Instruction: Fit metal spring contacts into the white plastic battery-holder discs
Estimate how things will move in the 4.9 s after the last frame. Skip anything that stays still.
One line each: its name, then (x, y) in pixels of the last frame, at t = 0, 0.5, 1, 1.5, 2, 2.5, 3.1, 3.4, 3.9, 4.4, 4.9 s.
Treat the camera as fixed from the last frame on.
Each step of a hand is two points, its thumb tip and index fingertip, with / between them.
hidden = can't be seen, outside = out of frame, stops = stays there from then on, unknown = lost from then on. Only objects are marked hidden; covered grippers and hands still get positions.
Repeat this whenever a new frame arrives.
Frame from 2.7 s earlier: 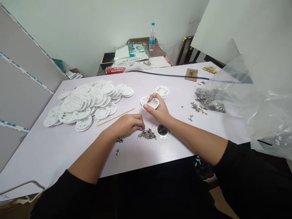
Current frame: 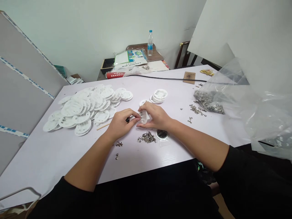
white plastic battery-holder disc: (144, 117) (144, 118) (145, 121) (144, 121) (144, 117) (145, 113) (143, 115) (142, 115) (137, 114) (145, 104) (144, 104)
small yellow and black screwdriver: (129, 120) (131, 121) (133, 123) (135, 124) (131, 119) (129, 120) (128, 122) (129, 121) (130, 119) (125, 114) (126, 115)
left hand: (139, 119)/(138, 119) (135, 115)/(137, 114) (137, 124)/(139, 125) (137, 125)/(139, 127) (136, 119)/(138, 116) (140, 121)/(139, 117) (139, 123)/(135, 121) (137, 119)/(135, 118) (135, 116)/(134, 113) (130, 112)/(131, 110) (130, 113)/(133, 111)
right hand: (137, 127)/(139, 113) (140, 126)/(141, 115) (143, 128)/(144, 120) (142, 128)/(144, 119) (141, 124)/(145, 115) (138, 115)/(144, 113) (137, 115)/(142, 116) (135, 114)/(141, 115) (139, 109)/(141, 113) (140, 112)/(146, 105) (139, 110)/(144, 105)

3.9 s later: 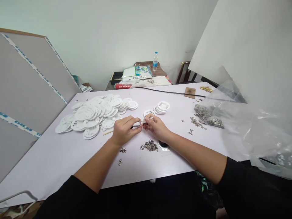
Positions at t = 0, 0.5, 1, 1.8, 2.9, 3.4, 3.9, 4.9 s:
white plastic battery-holder disc: (143, 122) (149, 114) stops
white plastic battery-holder disc: hidden hidden hidden hidden hidden (115, 101) (146, 116) (149, 119)
small yellow and black screwdriver: (135, 127) (131, 121) (132, 122) (117, 114) (115, 101) (113, 99) (136, 122) (115, 135)
left hand: (140, 124)/(139, 121) (136, 120)/(137, 118) (136, 120)/(138, 119) (120, 114)/(120, 112) (120, 103)/(118, 102) (117, 100)/(115, 101) (145, 122)/(144, 122) (117, 147)/(115, 143)
right hand: (145, 117)/(146, 122) (145, 120)/(150, 115) (143, 119)/(148, 115) (142, 127)/(140, 125) (143, 125)/(141, 124) (143, 125)/(141, 124) (149, 114)/(144, 108) (149, 118)/(146, 113)

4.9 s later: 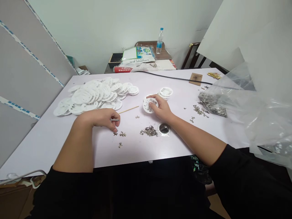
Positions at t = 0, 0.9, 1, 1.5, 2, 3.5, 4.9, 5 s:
white plastic battery-holder disc: (150, 105) (145, 111) (145, 111) (145, 108) (146, 109) (143, 110) (147, 115) (147, 114)
small yellow and black screwdriver: (114, 120) (125, 107) (127, 106) (128, 108) (128, 106) (130, 107) (134, 111) (134, 114)
small metal spring contact: (115, 133) (136, 110) (137, 108) (138, 107) (139, 104) (140, 107) hidden hidden
left hand: (116, 131)/(115, 127) (136, 110)/(134, 110) (137, 108)/(136, 108) (138, 108)/(136, 106) (138, 105)/(138, 103) (141, 108)/(137, 108) (138, 112)/(141, 112) (140, 115)/(142, 115)
right hand: (150, 104)/(147, 99) (145, 109)/(141, 104) (144, 109)/(140, 105) (143, 111)/(144, 102) (145, 107)/(140, 102) (143, 110)/(138, 107) (146, 120)/(143, 112) (146, 121)/(144, 113)

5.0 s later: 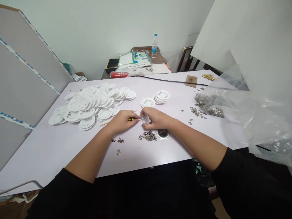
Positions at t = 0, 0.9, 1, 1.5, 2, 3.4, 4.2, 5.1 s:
white plastic battery-holder disc: (146, 119) (146, 120) (145, 120) (145, 119) (145, 118) (143, 116) (152, 107) (150, 108)
small yellow and black screwdriver: (132, 119) (134, 119) (133, 118) (135, 119) (132, 115) (133, 121) (139, 126) (139, 126)
left hand: (138, 120)/(140, 120) (138, 120)/(139, 122) (137, 118)/(138, 120) (137, 119)/(137, 122) (136, 116)/(138, 115) (140, 119)/(136, 118) (145, 128)/(147, 130) (141, 126)/(144, 128)
right hand: (144, 125)/(142, 117) (144, 126)/(142, 117) (144, 126)/(142, 117) (144, 126)/(141, 117) (143, 124)/(142, 115) (142, 108)/(142, 115) (144, 109)/(148, 103) (142, 110)/(146, 105)

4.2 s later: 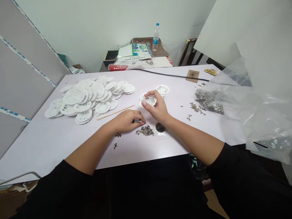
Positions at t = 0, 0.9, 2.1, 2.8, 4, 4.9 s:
white plastic battery-holder disc: (150, 101) (148, 102) (147, 104) (144, 110) stops
small yellow and black screwdriver: (136, 121) (137, 120) (131, 109) (133, 108) (131, 112) (130, 112)
left hand: (143, 123)/(145, 124) (138, 121)/(142, 123) (136, 111)/(137, 113) (137, 110)/(138, 113) (136, 111)/(138, 111) (140, 113)/(139, 112)
right hand: (142, 103)/(146, 97) (140, 104)/(144, 99) (139, 114)/(144, 99) (136, 118)/(138, 106) stops

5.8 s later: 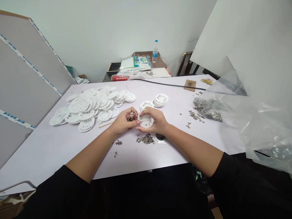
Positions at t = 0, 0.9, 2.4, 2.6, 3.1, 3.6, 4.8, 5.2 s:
white plastic battery-holder disc: (146, 121) (145, 124) (144, 125) (144, 125) (145, 118) (146, 117) (139, 118) (149, 108)
small yellow and black screwdriver: (130, 119) (133, 125) (136, 126) (137, 127) (131, 116) (130, 122) (130, 121) (122, 114)
left hand: (141, 122)/(135, 117) (139, 126)/(140, 126) (139, 128)/(138, 130) (139, 127)/(138, 131) (134, 116)/(137, 115) (137, 121)/(139, 121) (138, 120)/(133, 119) (128, 111)/(130, 108)
right hand: (137, 129)/(140, 116) (142, 128)/(143, 122) (139, 133)/(145, 122) (139, 134)/(145, 123) (139, 127)/(146, 117) (139, 128)/(142, 114) (140, 111)/(133, 117) (141, 111)/(144, 106)

